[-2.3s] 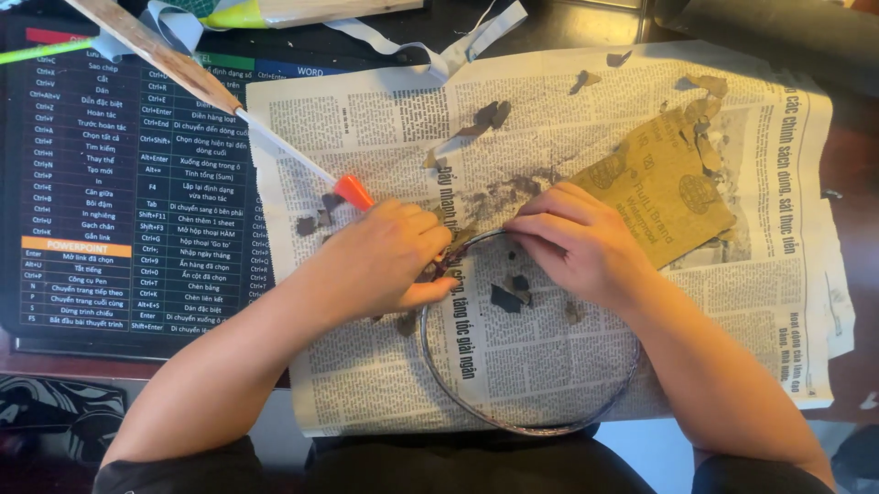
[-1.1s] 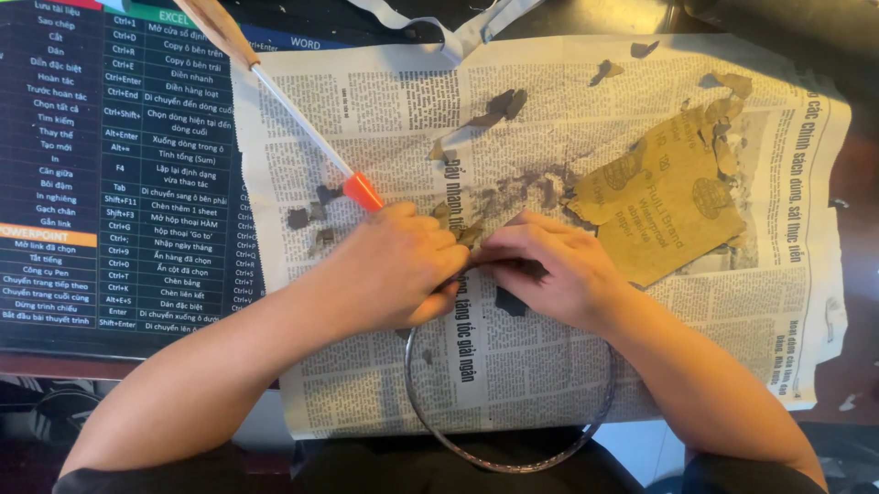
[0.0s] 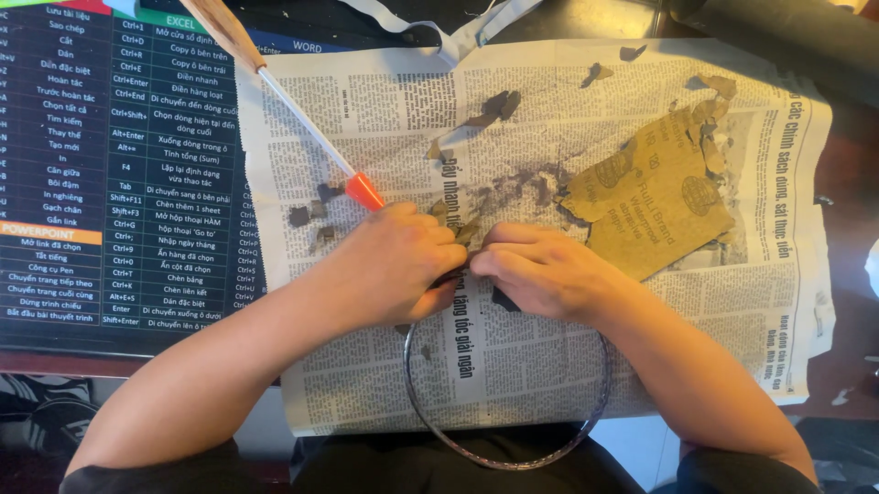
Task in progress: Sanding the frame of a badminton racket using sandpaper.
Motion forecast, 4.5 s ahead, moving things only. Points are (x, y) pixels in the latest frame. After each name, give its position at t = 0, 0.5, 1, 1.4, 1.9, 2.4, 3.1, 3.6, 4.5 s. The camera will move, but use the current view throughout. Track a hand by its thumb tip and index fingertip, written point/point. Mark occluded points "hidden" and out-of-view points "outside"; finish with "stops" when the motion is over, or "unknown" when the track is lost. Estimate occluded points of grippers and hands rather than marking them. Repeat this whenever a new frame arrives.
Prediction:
right hand: (490, 278)/(478, 266) (498, 278)/(492, 266) (495, 277)/(487, 264) (501, 279)/(494, 265) (510, 273)/(504, 260) (522, 257)/(511, 245) (512, 280)/(492, 260) (502, 276)/(492, 258) (496, 268)/(488, 246)

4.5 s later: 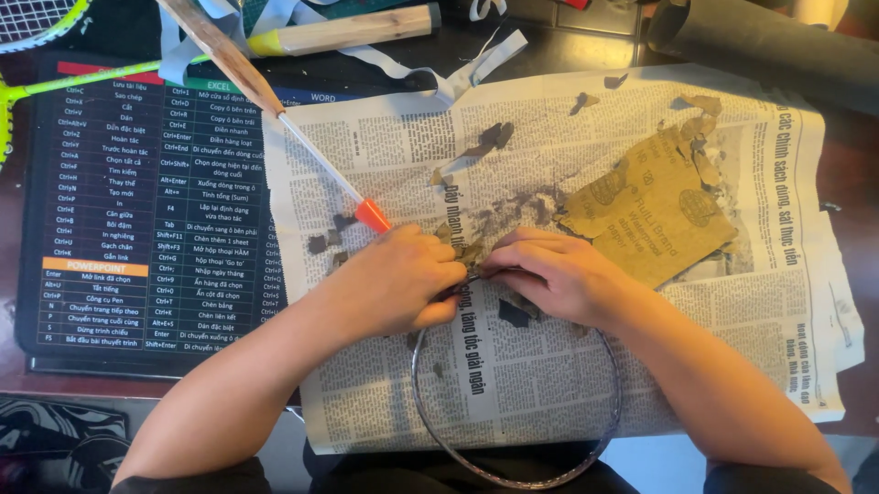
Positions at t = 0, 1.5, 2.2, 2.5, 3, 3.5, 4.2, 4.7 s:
unstrung badminton racket with white shaft and orange cone: (374, 217) (374, 219) (374, 221) (373, 223) (361, 214) (356, 213) stops
small folded sandpaper scrap: (481, 270) (479, 270) (479, 274) (494, 274) (517, 257) (519, 261) (510, 274) (508, 265)
left hand: (455, 309)/(440, 290) (457, 310)/(443, 289) (457, 315)/(441, 294) (454, 311)/(438, 294) (446, 306)/(427, 288) (450, 282)/(433, 275) (456, 276)/(429, 281) (461, 275)/(433, 280)
right hand: (499, 284)/(490, 263) (492, 281)/(482, 260) (496, 285)/(484, 265) (509, 283)/(499, 266) (524, 256)/(519, 240) (528, 262)/(520, 249) (519, 279)/(506, 268) (501, 282)/(498, 267)

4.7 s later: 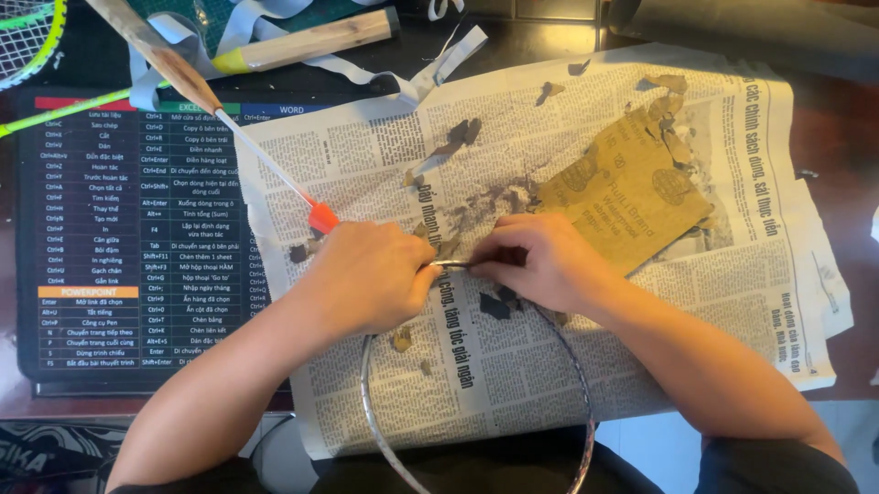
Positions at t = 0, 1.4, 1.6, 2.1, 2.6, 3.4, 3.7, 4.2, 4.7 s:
small dark sandpaper scrap: (494, 306) (494, 306) (494, 306) (494, 306) (494, 306) (489, 301) (480, 296) (473, 285) (484, 271)
right hand: (477, 275)/(474, 260) (468, 265)/(469, 252) (472, 263)/(473, 251) (467, 267)/(468, 255) (465, 270)/(470, 258) (509, 325)/(491, 295) (500, 313)/(496, 300) (484, 305)/(485, 287) (487, 277)/(487, 263)

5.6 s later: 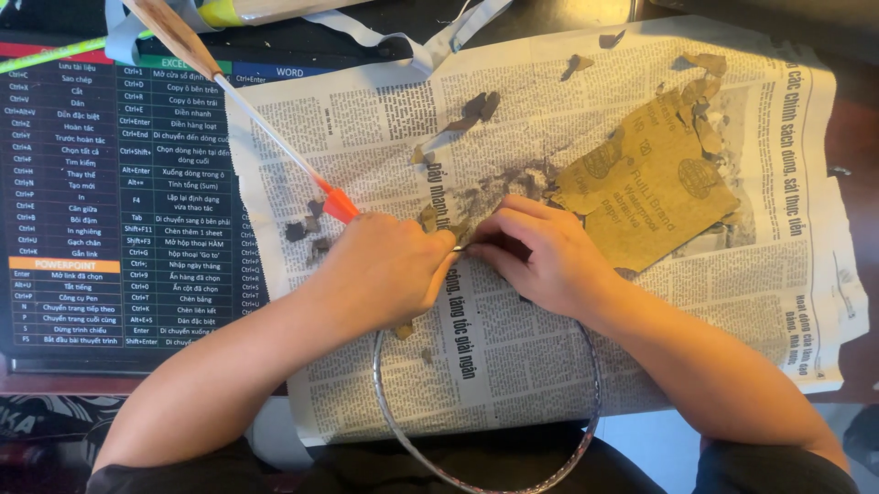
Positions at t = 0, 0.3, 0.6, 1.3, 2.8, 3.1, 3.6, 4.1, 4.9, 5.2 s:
small dark sandpaper scrap: (471, 246) (487, 245) (486, 237) (486, 246) (481, 242) (490, 243) (497, 247) (495, 246) (500, 243) (485, 246)
right hand: (479, 254)/(480, 240) (490, 256)/(494, 242) (500, 245)/(494, 227) (489, 256)/(486, 239) (483, 250)/(486, 236) (491, 255)/(495, 242) (500, 258)/(499, 243) (494, 257)/(505, 242) (496, 257)/(505, 242) (487, 256)/(497, 240)

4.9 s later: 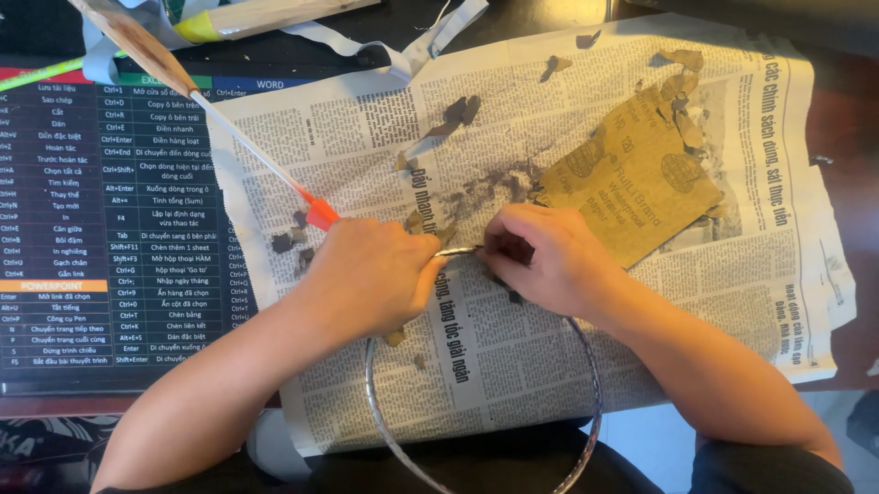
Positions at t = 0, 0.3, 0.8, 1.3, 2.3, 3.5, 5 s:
right hand: (485, 260)/(493, 246) (475, 259)/(485, 244) (474, 256)/(485, 241) (485, 258)/(492, 245) (478, 259)/(486, 245) (485, 268)/(476, 256) (508, 279)/(480, 253)

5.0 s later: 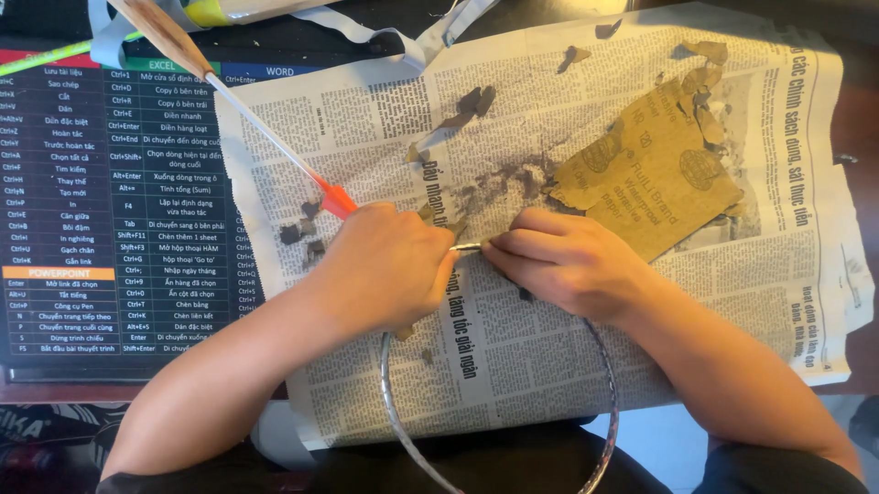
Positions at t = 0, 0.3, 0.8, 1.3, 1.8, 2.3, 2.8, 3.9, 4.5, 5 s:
small dark sandpaper scrap: (486, 246) (491, 247) (484, 247) (474, 248) (477, 248) (481, 247) (477, 248) (487, 242) (501, 226) (496, 240)
right hand: (517, 273)/(489, 246) (516, 274)/(491, 250) (507, 277)/(484, 250) (499, 278)/(477, 252) (503, 278)/(479, 248) (503, 276)/(483, 250) (505, 277)/(479, 252) (492, 253)/(497, 238) (511, 233)/(507, 213) (496, 255)/(498, 237)

